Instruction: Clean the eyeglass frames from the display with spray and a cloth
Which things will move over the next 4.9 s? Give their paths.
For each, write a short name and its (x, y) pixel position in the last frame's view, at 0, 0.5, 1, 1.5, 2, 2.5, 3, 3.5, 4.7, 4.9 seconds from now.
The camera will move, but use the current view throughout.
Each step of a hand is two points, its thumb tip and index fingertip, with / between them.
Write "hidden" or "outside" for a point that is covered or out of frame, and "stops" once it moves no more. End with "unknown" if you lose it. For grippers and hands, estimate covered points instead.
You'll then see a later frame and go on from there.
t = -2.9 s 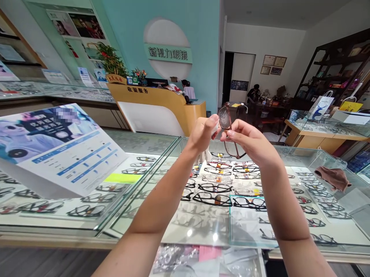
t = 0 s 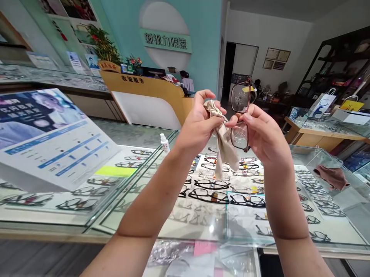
brown tortoiseshell eyeglasses: (240, 115) (237, 117) (255, 111) (270, 105) (282, 101) (273, 105) (271, 106) (257, 112) (252, 111) (253, 111)
beige cleaning cloth: (223, 140) (220, 142) (225, 145) (234, 144) (233, 131) (230, 137) (228, 136) (236, 146) (227, 143) (228, 144)
left hand: (226, 118)/(211, 96) (230, 118)/(220, 104) (231, 131)/(226, 122) (223, 130)/(223, 131) (215, 108)/(217, 115) (220, 113)/(220, 119) (222, 112)/(217, 119) (224, 118)/(217, 118) (236, 120)/(222, 124) (243, 128)/(228, 130)
right hand: (238, 111)/(247, 121) (234, 109)/(245, 120) (252, 101)/(262, 116) (272, 94)/(277, 112) (282, 93)/(286, 107) (272, 95)/(277, 111) (271, 94)/(272, 109) (260, 99)/(258, 108) (250, 100)/(253, 113) (249, 101)/(252, 113)

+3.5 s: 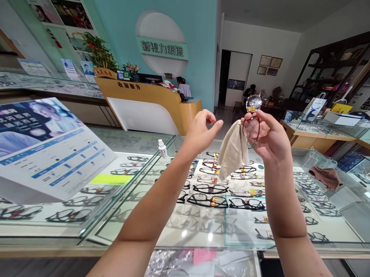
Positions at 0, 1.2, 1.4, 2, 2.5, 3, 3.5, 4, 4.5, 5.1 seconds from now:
brown tortoiseshell eyeglasses: (253, 118) (248, 117) (249, 116) (241, 112) (239, 112) (243, 114) (237, 113) (236, 114) (241, 114) (240, 121)
beige cleaning cloth: (234, 149) (225, 147) (226, 148) (236, 148) (233, 148) (235, 151) (230, 158) (227, 153) (231, 153) (223, 133)
left hand: (222, 123)/(215, 123) (233, 125)/(220, 129) (240, 133)/(225, 135) (248, 132)/(234, 124) (245, 126)/(243, 120) (240, 124)/(244, 128) (238, 120)/(240, 123) (235, 121)/(238, 122) (238, 120)/(242, 122) (219, 108)/(230, 117)
right hand: (254, 106)/(253, 113) (245, 107)/(249, 118) (244, 107)/(248, 118) (239, 108)/(242, 119) (240, 106)/(239, 120) (244, 107)/(243, 121) (240, 109)/(238, 124) (238, 110)/(228, 121) (242, 111)/(240, 123) (241, 113)/(244, 126)

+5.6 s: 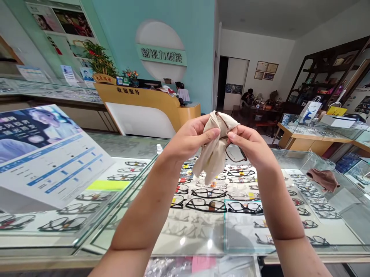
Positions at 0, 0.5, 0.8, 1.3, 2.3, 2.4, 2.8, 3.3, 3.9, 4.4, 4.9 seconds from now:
brown tortoiseshell eyeglasses: (231, 138) (229, 141) (230, 140) (227, 141) (224, 135) (224, 134) (236, 127) (234, 137) (224, 111) (230, 110) (227, 110)
beige cleaning cloth: (214, 146) (212, 154) (218, 148) (212, 151) (216, 148) (216, 145) (200, 134) (205, 134) (189, 124) (195, 127) (194, 127)
left hand: (224, 128)/(225, 126) (220, 117)/(222, 130) (226, 134)/(224, 126) (219, 116)/(218, 126) (211, 108)/(212, 125) (206, 104)/(210, 121) (199, 99)/(199, 119) (233, 146)/(220, 114) (220, 120)/(196, 98) (221, 118)/(203, 99) (218, 118)/(200, 100)
right hand: (226, 133)/(230, 142) (223, 135)/(223, 142) (224, 134)/(224, 140) (225, 139)/(221, 139) (220, 132)/(218, 136) (222, 130)/(224, 136) (236, 121)/(238, 130) (235, 129)/(239, 140) (239, 126)/(248, 109) (246, 120)/(257, 108) (247, 120)/(252, 107)

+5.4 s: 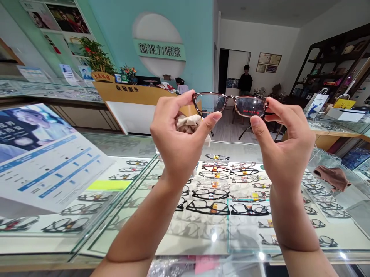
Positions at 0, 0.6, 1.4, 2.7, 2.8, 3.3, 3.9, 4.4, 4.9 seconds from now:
brown tortoiseshell eyeglasses: (231, 104) (231, 105) (228, 106) (229, 105) (229, 106) (227, 105) (225, 104) (225, 106) (222, 103)
beige cleaning cloth: (190, 124) (190, 126) (190, 127) (199, 142) (200, 142) (197, 142) (192, 134) (188, 124) (187, 138)
left hand: (222, 116)/(199, 94) (224, 119)/(198, 96) (223, 119)/(193, 91) (215, 116)/(196, 100) (215, 116)/(197, 101) (214, 115)/(195, 100) (219, 117)/(189, 97) (222, 116)/(193, 95) (213, 112)/(190, 92)
right hand: (253, 116)/(259, 98) (253, 119)/(259, 100) (250, 120)/(248, 106) (249, 115)/(260, 98) (249, 115)/(260, 97) (249, 114)/(257, 97) (249, 116)/(253, 99) (245, 118)/(246, 101) (248, 117)/(255, 99)

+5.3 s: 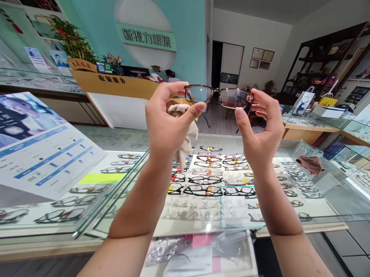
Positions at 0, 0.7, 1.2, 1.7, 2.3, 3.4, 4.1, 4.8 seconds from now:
brown tortoiseshell eyeglasses: (217, 95) (216, 136) (218, 138) (219, 138) (217, 138) (221, 141) (220, 137) (223, 150)
beige cleaning cloth: (185, 129) (195, 148) (195, 150) (195, 149) (195, 150) (200, 152) (205, 163) (203, 173)
left hand: (205, 108)/(189, 85) (210, 143)/(195, 126) (211, 143)/(198, 131) (212, 144)/(198, 130) (212, 145)/(196, 128) (218, 148)/(202, 134) (212, 140)/(206, 136) (218, 147)/(217, 152)
right hand: (241, 110)/(248, 90) (231, 146)/(236, 134) (233, 147)/(237, 133) (233, 147)/(239, 134) (240, 140)/(236, 134) (240, 136)/(236, 138) (233, 142)/(230, 138) (219, 156)/(216, 149)

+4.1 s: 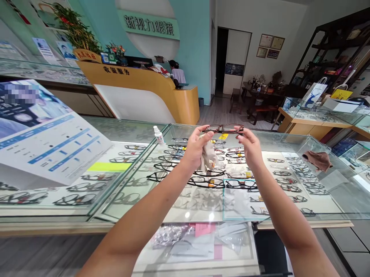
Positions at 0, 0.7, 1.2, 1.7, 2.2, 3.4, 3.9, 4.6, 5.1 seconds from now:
brown tortoiseshell eyeglasses: (223, 129) (226, 142) (246, 129) (240, 142) (236, 155) (237, 154) stops
beige cleaning cloth: (208, 155) (206, 165) (205, 161) stops
left hand: (215, 132)/(209, 128) (221, 139)/(220, 144) (223, 131)/(221, 141) (217, 129)/(216, 138) (213, 129)/(209, 138) (212, 133)/(209, 139) (212, 132)/(208, 138) (213, 132)/(208, 138) (215, 134)/(210, 140)
right hand: (237, 134)/(234, 130) (222, 148)/(219, 141) (236, 139)/(240, 139) (234, 147)/(245, 149) (239, 160)/(242, 161) (238, 144)/(250, 153) (243, 166)/(241, 166) (243, 160)/(240, 158) (240, 150)/(242, 152)

